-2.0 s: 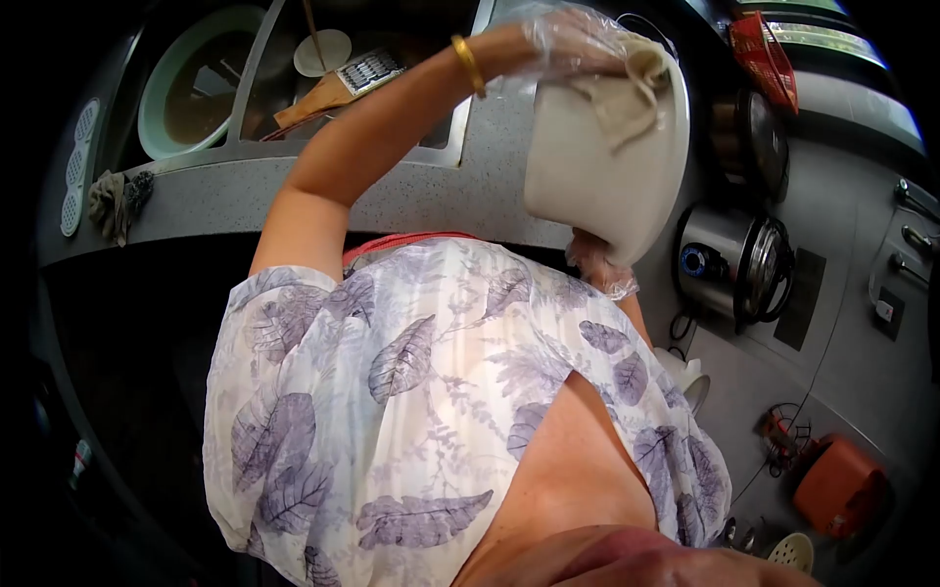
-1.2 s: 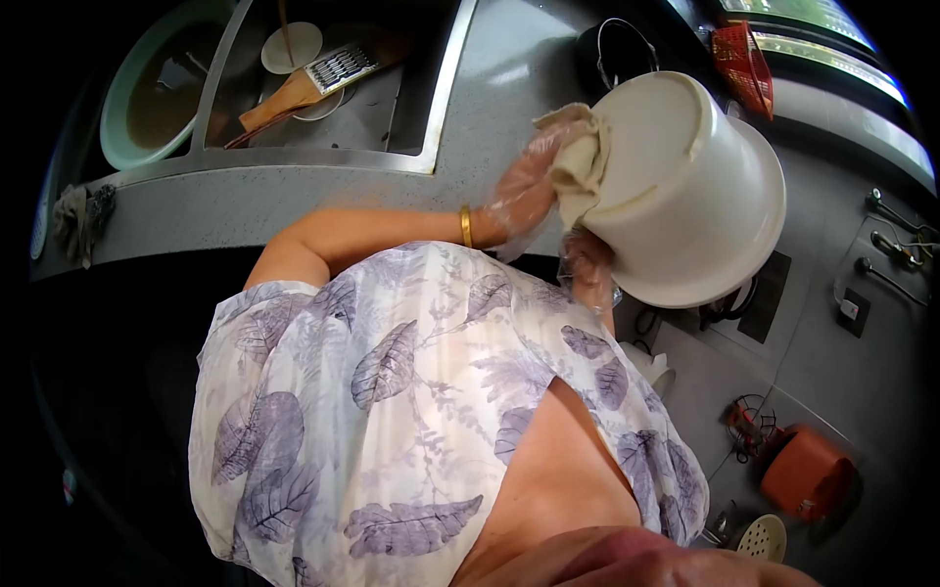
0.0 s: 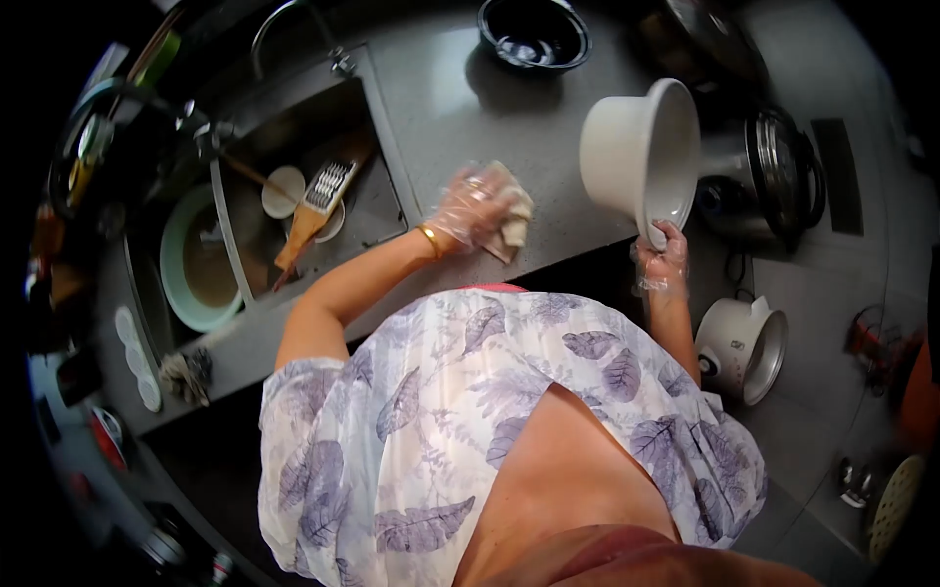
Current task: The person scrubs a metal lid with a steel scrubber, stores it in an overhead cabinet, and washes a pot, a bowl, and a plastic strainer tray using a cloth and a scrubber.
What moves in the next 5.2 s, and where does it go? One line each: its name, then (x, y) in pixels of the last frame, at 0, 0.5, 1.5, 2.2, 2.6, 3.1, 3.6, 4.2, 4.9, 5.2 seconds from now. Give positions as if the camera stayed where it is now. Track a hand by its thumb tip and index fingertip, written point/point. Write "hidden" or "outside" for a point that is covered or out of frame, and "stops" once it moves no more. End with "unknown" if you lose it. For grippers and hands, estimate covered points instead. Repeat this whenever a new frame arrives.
white plastic pot: (640, 158) (613, 117) (600, 57) outside outside stops
cream dishcloth: (508, 214) (403, 131) (411, 84) (429, 73) (424, 103) (471, 260) (303, 294) (569, 84) (396, 144) (310, 236)
glossy black bowl: (533, 34) (533, 34) (432, 9) (412, 0) outside stops
left hand: (491, 210)/(506, 189) (392, 111)/(394, 103) (410, 37)/(404, 44) (408, 26)/(417, 43) (415, 73)/(405, 77) (478, 278)/(486, 256) (316, 305)/(308, 303) (323, 308)/(352, 286) (331, 381)/(342, 368) (306, 389)/(314, 374)
right hand: (652, 220)/(647, 212) (643, 186)/(641, 181) (657, 120)/(655, 119) (618, 33)/(621, 41) (630, 64)/(611, 72) (520, 123)/(517, 118) (461, 252)/(452, 226) (556, 79)/(555, 66) (407, 146)/(393, 127) (318, 237)/(289, 213)

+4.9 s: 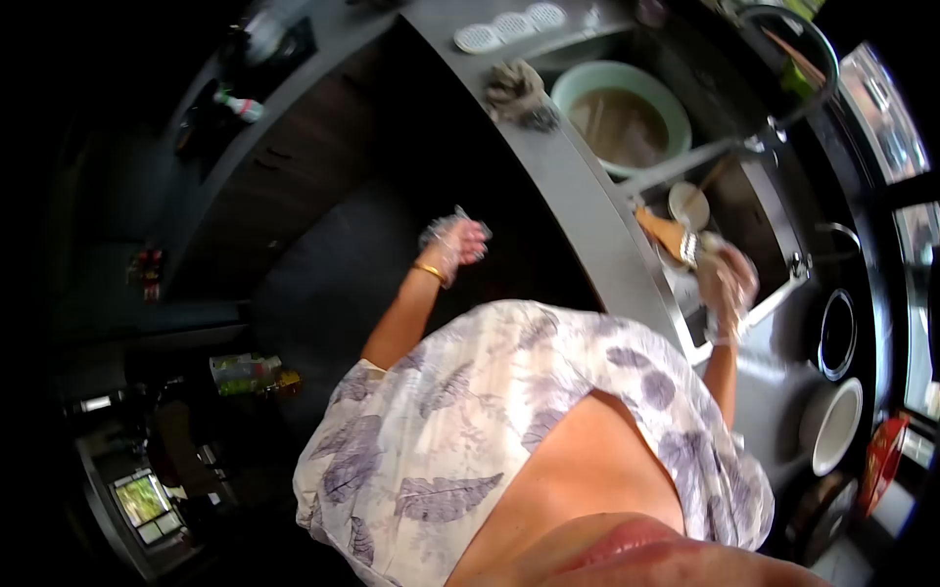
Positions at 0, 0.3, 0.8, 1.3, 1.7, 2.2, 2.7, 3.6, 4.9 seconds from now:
cream dishcloth: (711, 257) (652, 199) (428, 148) outside outside stops
white perforated strainer tray: (510, 26) (510, 26) (510, 26) (510, 26) outside outside outside (666, 81) (652, 121)
left hand: (467, 220)/(480, 229) (473, 196)/(484, 203) (429, 131)/(440, 129) (489, 12)/(489, 11) (530, 54)/(517, 19) (539, 50)/(538, 12) (611, 46)/(619, 2) (587, 79)/(620, 66) (636, 90)/(642, 95)
right hand: (711, 266)/(721, 250) (664, 211)/(668, 179) (512, 155)/(520, 138) (594, 153)/(605, 135) (613, 115)/(619, 104) (613, 92)/(614, 93) (617, 36)/(619, 39) (685, 123)/(683, 125) (649, 149)/(652, 149)

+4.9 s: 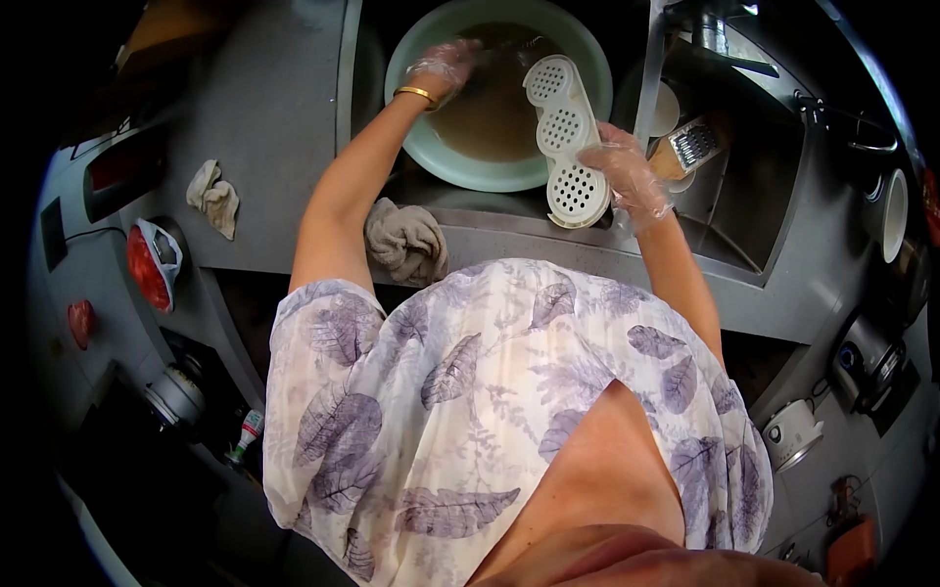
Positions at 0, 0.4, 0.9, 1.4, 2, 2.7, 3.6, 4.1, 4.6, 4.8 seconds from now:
white perforated strainer tray: (564, 135) (559, 128) (537, 103) (497, 132) (551, 125) (527, 124) (517, 117) (525, 118) (534, 129) (535, 129)
steel wool scrubber: hidden hidden hidden hidden hidden (543, 95) (500, 49) (411, 26) (525, 80) (530, 75)
left hand: (467, 55)/(474, 47) (452, 35)/(441, 4) (520, 24)/outside (448, 27)/(436, 13) (472, 85)/(456, 71) (543, 91)/(542, 73) (506, 65)/(499, 53) (419, 23)/(417, 21) (516, 76)/(538, 58) (511, 68)/(532, 48)
right hand: (579, 152)/(572, 129) (564, 133)/(563, 105) (532, 113)/(528, 107) (509, 136)/(506, 123) (576, 141)/(573, 127) (548, 140)/(543, 111) (549, 142)/(537, 111) (565, 146)/(554, 112) (569, 153)/(560, 112) (574, 152)/(561, 113)

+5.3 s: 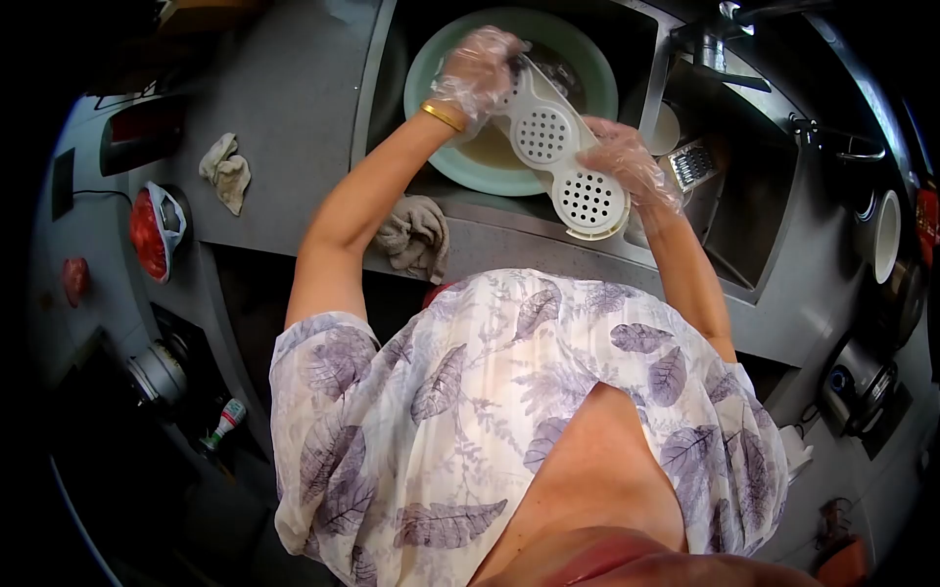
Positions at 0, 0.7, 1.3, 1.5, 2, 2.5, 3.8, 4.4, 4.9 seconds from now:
white perforated strainer tray: (545, 135) (554, 138) (547, 136) (552, 136) (550, 125) (555, 109) (549, 110) (545, 113) (585, 63)
steel wool scrubber: (515, 65) (584, 117) (557, 96) (579, 126) (570, 83) (578, 75) (583, 136) (584, 135) (550, 92)
left hand: (506, 60)/(516, 43) (565, 121)/(575, 107) (548, 111)/(558, 102) (562, 122)/(569, 111) (565, 88)/(563, 84) (577, 76)/(569, 73) (563, 136)/(585, 128) (561, 131)/(587, 120) (546, 87)/(542, 77)
right hand: (582, 158)/(569, 125) (585, 153)/(580, 124) (573, 150)/(562, 130) (573, 148)/(563, 128) (575, 136)/(565, 113) (578, 144)/(567, 101) (584, 151)/(566, 109) (582, 148)/(568, 111) (577, 91)/(583, 70)

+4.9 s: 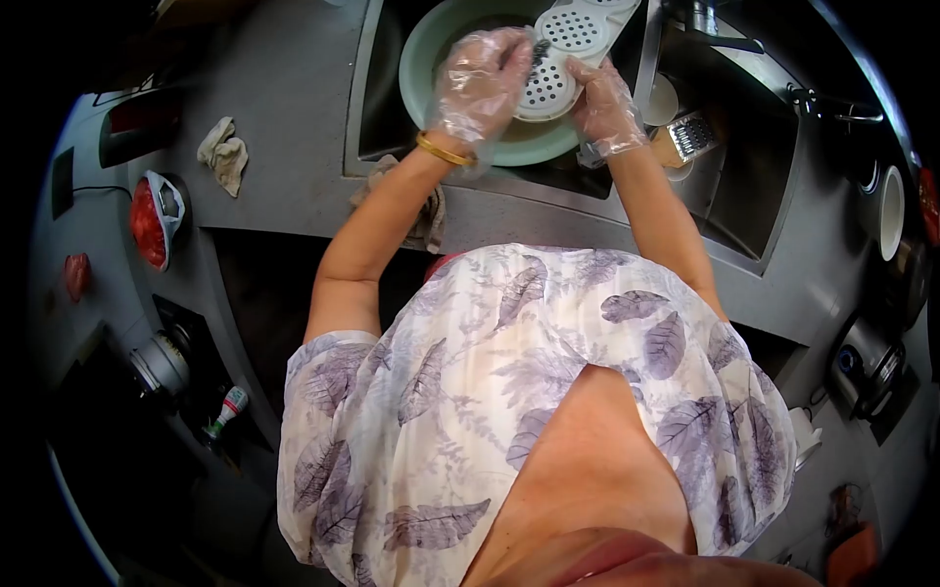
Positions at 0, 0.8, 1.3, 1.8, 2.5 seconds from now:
white perforated strainer tray: (574, 32) (567, 30) (575, 32) (597, 30) (610, 41)
steel wool scrubber: (536, 56) (552, 95) (492, 71) (481, 105) (477, 73)
left hand: (531, 51)/(527, 43) (530, 83)/(521, 77) (489, 60)/(486, 55) (494, 103)/(478, 94) (499, 80)/(483, 70)
right hand: (566, 59)/(573, 40) (554, 67)/(553, 50) (559, 68)/(561, 50) (575, 61)/(581, 44) (570, 70)/(574, 50)

